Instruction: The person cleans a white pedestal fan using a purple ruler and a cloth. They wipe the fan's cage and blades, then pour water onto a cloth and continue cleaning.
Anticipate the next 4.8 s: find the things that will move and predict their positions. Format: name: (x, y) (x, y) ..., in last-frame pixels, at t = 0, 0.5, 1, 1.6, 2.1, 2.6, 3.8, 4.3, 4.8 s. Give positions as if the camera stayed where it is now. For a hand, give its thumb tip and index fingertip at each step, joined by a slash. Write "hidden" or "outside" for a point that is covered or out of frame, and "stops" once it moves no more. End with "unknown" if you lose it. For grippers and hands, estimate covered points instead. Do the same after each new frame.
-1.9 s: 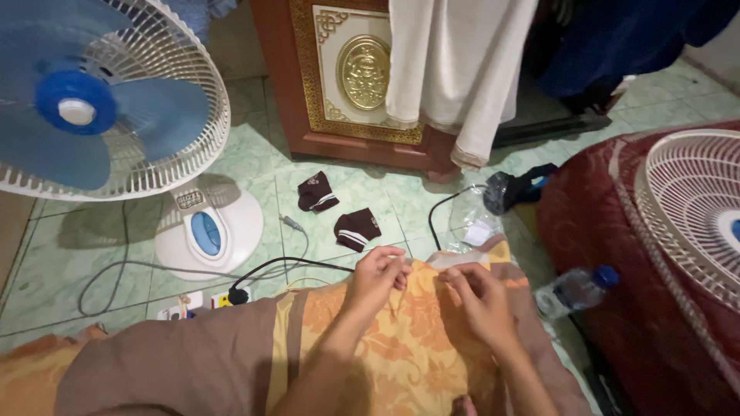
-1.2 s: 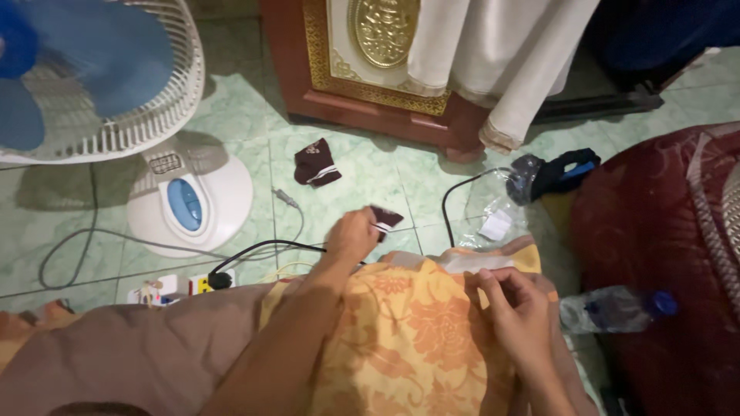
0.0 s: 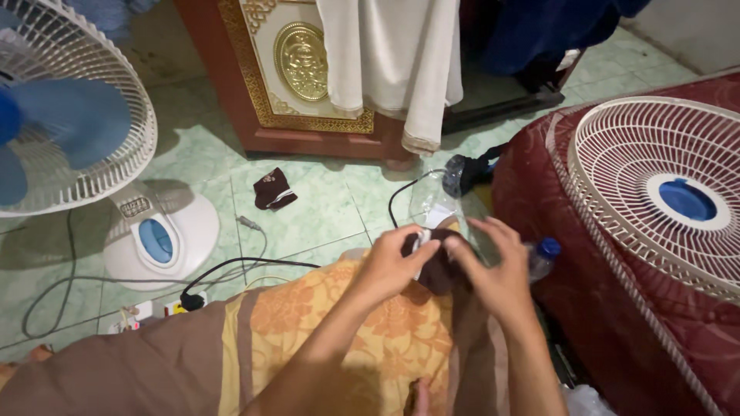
brown sock with white stripes: (437, 259) (489, 272) (512, 277) (548, 252) (554, 249) (542, 252) (498, 243) (466, 232) (483, 248)
left hand: (433, 245)/(431, 243) (462, 238)/(459, 239) (493, 251)/(498, 239) (529, 265)/(532, 255) (523, 245)/(526, 242) (517, 239)/(519, 234) (474, 211)/(477, 207) (464, 226)/(480, 215) (478, 236)/(492, 232)
right hand: (462, 241)/(473, 224) (510, 265)/(511, 284) (514, 258)/(509, 252) (548, 237)/(547, 227) (553, 242)/(566, 220) (546, 234)/(545, 231) (499, 252)/(498, 238) (515, 249)/(521, 266) (533, 244)/(558, 238)

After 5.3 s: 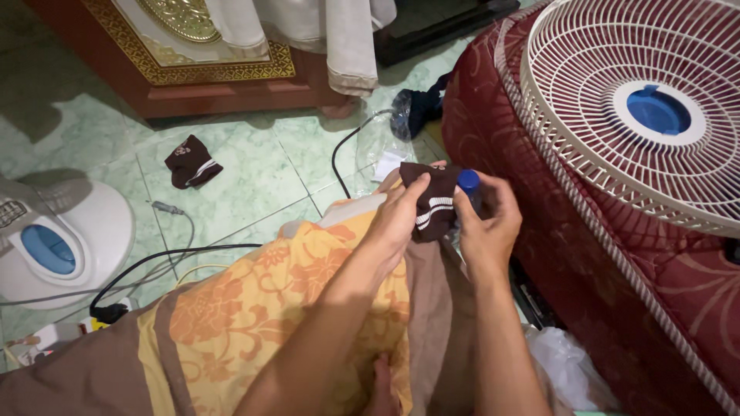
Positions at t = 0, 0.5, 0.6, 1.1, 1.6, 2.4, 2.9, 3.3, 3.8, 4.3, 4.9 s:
brown sock with white stripes: (432, 202) (421, 194) (407, 186) (432, 202) (411, 190) (254, 183) (242, 174) (262, 174) (261, 174) stops
clear plastic water bottle: (467, 208) (461, 193) (448, 183) (457, 198) (463, 210) (271, 140) (261, 133) (291, 140) (296, 137) (296, 137) (277, 133)
blue bottle cap: (468, 180) (454, 164) (440, 150) hidden hidden hidden hidden hidden hidden hidden hidden
left hand: (424, 175)/(444, 166) (413, 167)/(437, 150) (399, 159)/(425, 140) (428, 180)/(440, 170) (407, 164)/(420, 175) (243, 176)/(255, 161) (220, 157)/(231, 141) (255, 176)/(262, 155) (256, 177)/(263, 153) (255, 178)/(263, 158) (244, 176)/(249, 158)
right hand: (455, 190)/(471, 176) (440, 177)/(454, 159) (430, 171)/(439, 146) (451, 182)/(444, 174) (440, 213)/(496, 183) (295, 174)/(240, 112) (285, 171)/(230, 104) (296, 173)/(242, 120) (300, 170)/(238, 131) (294, 168)/(235, 131) (288, 167)/(225, 119)

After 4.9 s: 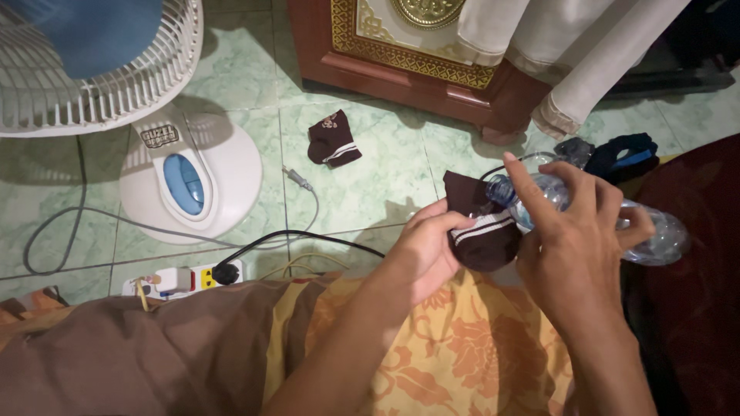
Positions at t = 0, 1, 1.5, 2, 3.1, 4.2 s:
brown sock with white stripes: (480, 224) (483, 229) (481, 230) (467, 217) (460, 157) (480, 156)
clear plastic water bottle: (587, 215) (593, 217) (592, 217) (551, 215) (669, 299) (669, 299)
left hand: (469, 219)/(476, 198) (469, 209)/(480, 201) (468, 212)/(480, 201) (450, 198)/(465, 190) (455, 137)/(461, 139) (480, 196)/(491, 152)
right hand: (544, 240)/(509, 164) (501, 257)/(497, 176) (496, 257)/(490, 177) (520, 244)/(521, 158) (702, 259)/outside (496, 155)/(486, 143)

